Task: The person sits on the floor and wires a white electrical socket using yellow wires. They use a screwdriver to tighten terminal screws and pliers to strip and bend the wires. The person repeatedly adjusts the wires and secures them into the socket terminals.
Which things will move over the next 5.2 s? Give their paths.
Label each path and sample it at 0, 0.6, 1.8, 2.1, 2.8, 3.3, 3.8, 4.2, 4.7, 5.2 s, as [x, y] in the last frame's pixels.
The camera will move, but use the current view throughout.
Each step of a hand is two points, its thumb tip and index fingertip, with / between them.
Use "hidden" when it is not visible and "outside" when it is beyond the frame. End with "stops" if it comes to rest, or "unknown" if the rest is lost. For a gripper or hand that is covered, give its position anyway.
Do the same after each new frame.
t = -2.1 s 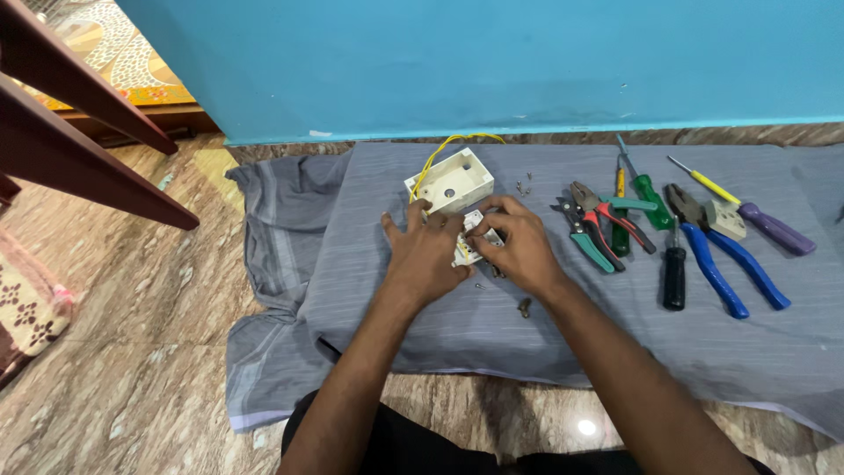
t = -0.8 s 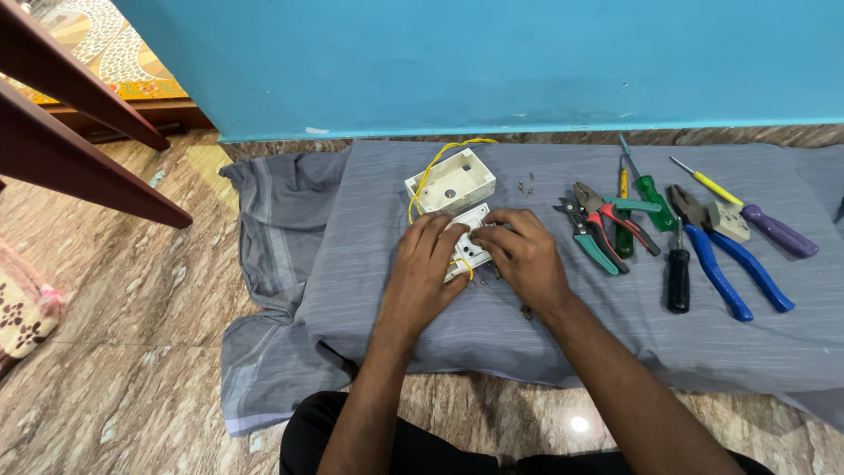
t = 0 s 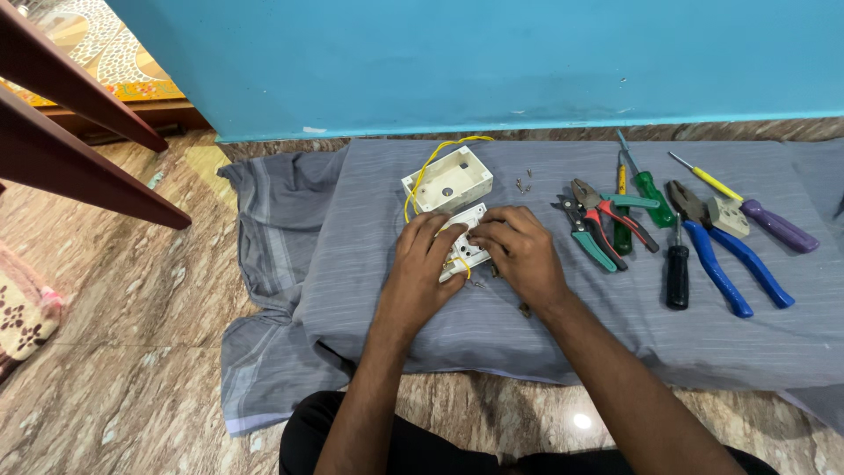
white socket plate: [460, 244] [460, 245] [459, 246] [461, 245] [461, 246] [491, 296] [554, 394] [602, 439] [586, 439] [521, 363]
yellow wire: [421, 172] [420, 171] [431, 167] [432, 168] [429, 168] [448, 198] [471, 228] [498, 270] [479, 273] [451, 214]
brass terminal with ring end: hidden hidden hidden hidden [467, 238] hidden hidden hidden hidden [532, 336]
left hand: [461, 278]/[463, 227] [463, 277]/[453, 218] [473, 272]/[457, 219] [460, 266]/[452, 218] [465, 249]/[464, 227] [494, 294]/[501, 283] [556, 420]/[551, 422] [555, 420]/[534, 427] [574, 423]/[547, 427] [528, 347]/[522, 318]
right hand: [476, 243]/[476, 232] [472, 243]/[477, 233] [481, 243]/[488, 241] [482, 248]/[485, 244] [476, 249]/[480, 247] [554, 229]/[560, 221] [627, 365]/[627, 349] [625, 409]/[622, 384] [603, 427]/[595, 395] [559, 351]/[556, 329]

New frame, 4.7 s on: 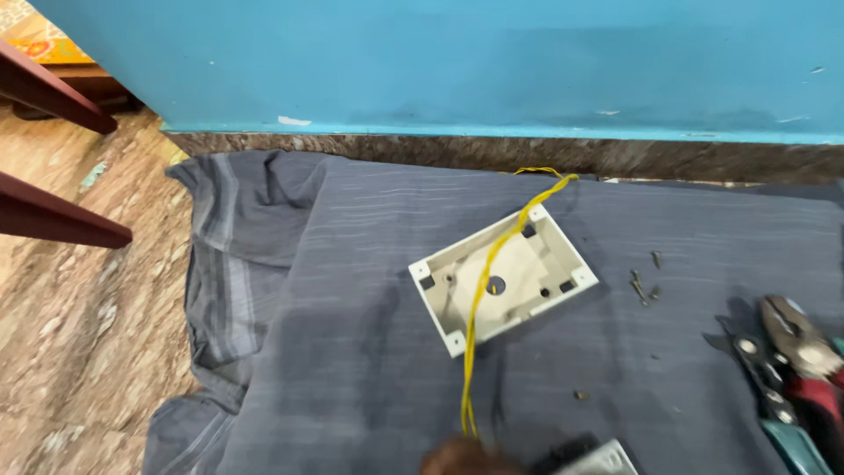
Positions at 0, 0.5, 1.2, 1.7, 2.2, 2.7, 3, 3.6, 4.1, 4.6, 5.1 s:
white socket plate: [600, 463] [527, 376] [502, 300] [502, 293] [507, 284] stops
yellow wire: [481, 281] [450, 218] [441, 188] [433, 187] stops
black-handled screwdriver: [697, 292] [697, 292] [697, 292] [697, 292] [704, 291] [662, 365] [588, 369] [554, 337] [622, 340] [567, 337] [555, 332]
brass terminal with ring end: hidden [538, 346] [511, 276] [507, 268] [505, 255] [508, 263] stops
left hand: [586, 445]/[557, 449] [533, 358]/[527, 328] [506, 281]/[503, 264] [495, 272]/[496, 262] [493, 263]/[493, 248] [496, 268]/[496, 258] stops
right hand: [614, 444]/[606, 410] [565, 361]/[563, 339] [528, 282]/[528, 270] [574, 260]/[582, 254] [664, 292]/[700, 257] [638, 333]/[658, 319] [572, 333]/[579, 312] [539, 322]/[558, 302] [621, 325]/[636, 302] [559, 332]/[574, 308] [546, 336]/[564, 316]

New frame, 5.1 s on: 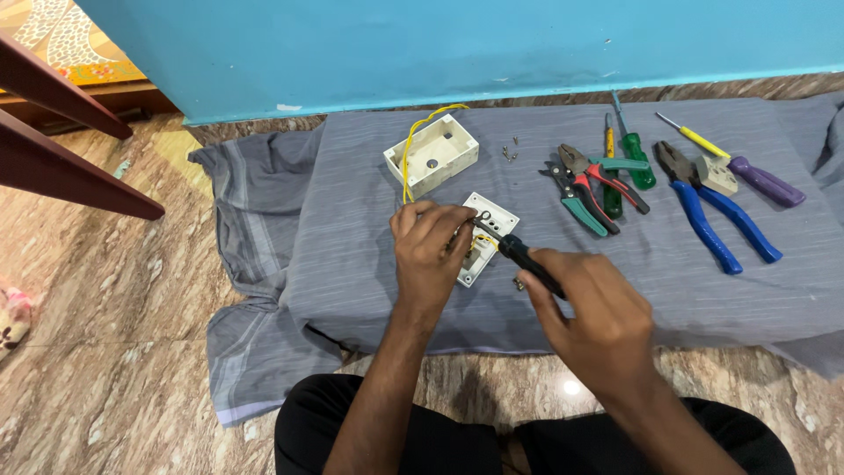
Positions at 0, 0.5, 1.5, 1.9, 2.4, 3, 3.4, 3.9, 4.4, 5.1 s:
white socket plate: [481, 239] [481, 238] [482, 238] [480, 239] [465, 252] [465, 246] [469, 247] [472, 244] [469, 240] [467, 237]
black-handled screwdriver: [524, 259] [568, 240] [648, 203] stops
brass terminal with ring end: [481, 216] [476, 214] [476, 212] [469, 210] [456, 204] [456, 204] [464, 215] [469, 216] [453, 206] [426, 198]
left hand: [470, 224]/[469, 211] [468, 223]/[466, 212] [473, 221]/[466, 211] [468, 220]/[463, 208] [448, 212]/[445, 200] [461, 216]/[453, 194] [472, 225]/[463, 203] [473, 224]/[467, 212] [454, 214]/[450, 204] [422, 203]/[432, 198]
right hand: [522, 279]/[538, 258] [586, 246]/[591, 223] [659, 216]/[672, 207] [553, 239]/[554, 223] [466, 220]/[468, 193] [469, 220]/[473, 209] [475, 220]/[479, 204] [475, 225]/[481, 211] [470, 227]/[476, 215] [463, 229]/[467, 217]

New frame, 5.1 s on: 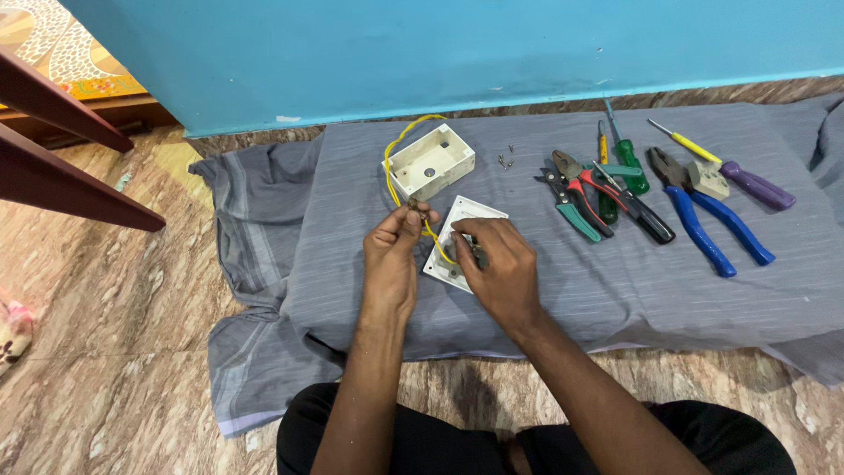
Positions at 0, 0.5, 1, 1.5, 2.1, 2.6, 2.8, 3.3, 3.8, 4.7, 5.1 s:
white socket plate: [462, 244] [462, 244] [462, 244] [462, 244] [458, 244] [416, 247] [410, 252] [419, 253] [425, 256] [433, 244] [430, 244]
yellow wire: [388, 157] [391, 158] [384, 159] [382, 161] [379, 157] [360, 155] [367, 159] [378, 158] [378, 160] [375, 167] [373, 166]
brass terminal with ring end: [421, 208] [411, 206] [410, 205] [413, 205] [423, 212] [332, 207] [348, 206] [372, 201] [415, 207] [440, 229] [436, 232]
left hand: [417, 214]/[427, 208] [404, 212]/[416, 209] [405, 212]/[415, 207] [408, 214]/[417, 208] [421, 218]/[424, 209] [331, 212]/[334, 204] [342, 209]/[344, 201] [368, 205]/[369, 194] [419, 215]/[416, 200] [439, 237]/[434, 224] [434, 237]/[432, 226]
right hand: [457, 239]/[460, 227] [468, 227]/[468, 218] [535, 181]/[529, 178] [509, 303]/[503, 278] [517, 282]/[517, 266] [501, 286]/[503, 265] [507, 263]/[505, 250] [469, 242]/[467, 233] [481, 227]/[484, 221] [464, 223]/[460, 212] [451, 235]/[447, 225]

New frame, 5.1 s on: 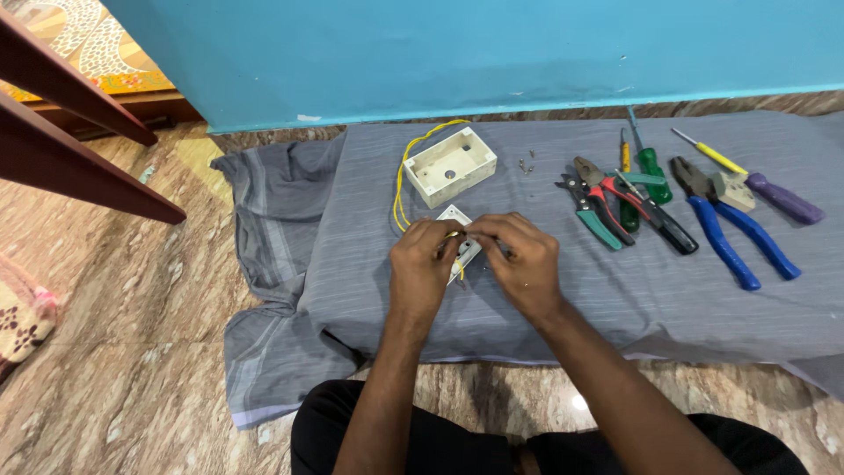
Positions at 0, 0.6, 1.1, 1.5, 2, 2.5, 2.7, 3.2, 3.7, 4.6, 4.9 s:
yellow wire: [401, 165] [401, 166] [401, 167] [401, 166] [404, 165] [404, 171] [403, 171] [403, 171] [398, 175] stops
black-handled screwdriver: [665, 223] [665, 223] [665, 223] [665, 223] [665, 223] [665, 227] [667, 232] [690, 232] [687, 240] [505, 278] [498, 276]
right hand: [475, 236]/[472, 226] [471, 242]/[472, 223] [467, 246]/[467, 228] [515, 223]/[507, 210] [627, 238]/[627, 222] [677, 221]/[671, 208] [661, 250]/[670, 218] [689, 240]/[705, 219] [676, 217]/[689, 207] [527, 254]/[519, 229] [535, 248]/[507, 227]

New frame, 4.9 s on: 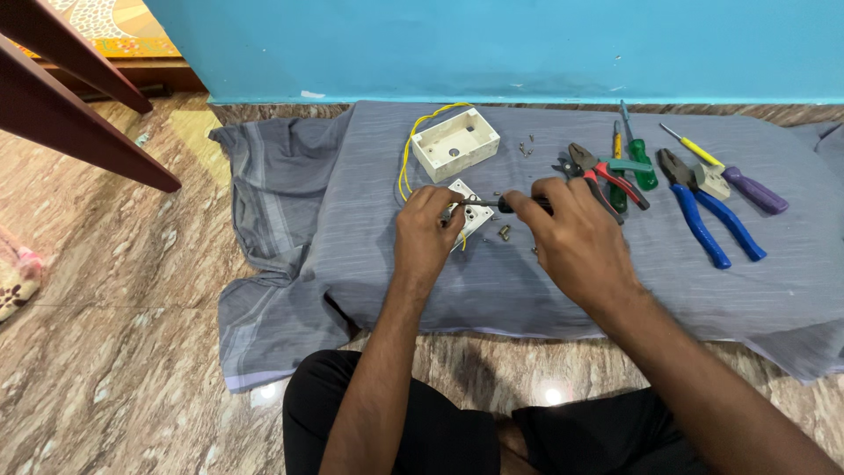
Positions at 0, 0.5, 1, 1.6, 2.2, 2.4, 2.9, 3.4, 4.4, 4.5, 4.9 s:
black-handled screwdriver: [522, 205] [503, 207] [501, 215] [503, 214] [502, 211] [501, 210] [501, 217] [634, 208] [624, 236] stops
green-handled screwdriver: [640, 152] [640, 152] [640, 152] [640, 152] [640, 152] [640, 152] [640, 152] [640, 152] [631, 153] [630, 155] [641, 177]
right hand: [536, 216]/[512, 194] [519, 221]/[497, 193] [491, 218]/[520, 223] [490, 210]/[520, 215] [481, 209]/[503, 205] [501, 231]/[500, 190] [491, 207]/[517, 229] [627, 210]/[646, 199] [624, 164]/[644, 153] [621, 165]/[641, 152] [629, 152]/[638, 146]

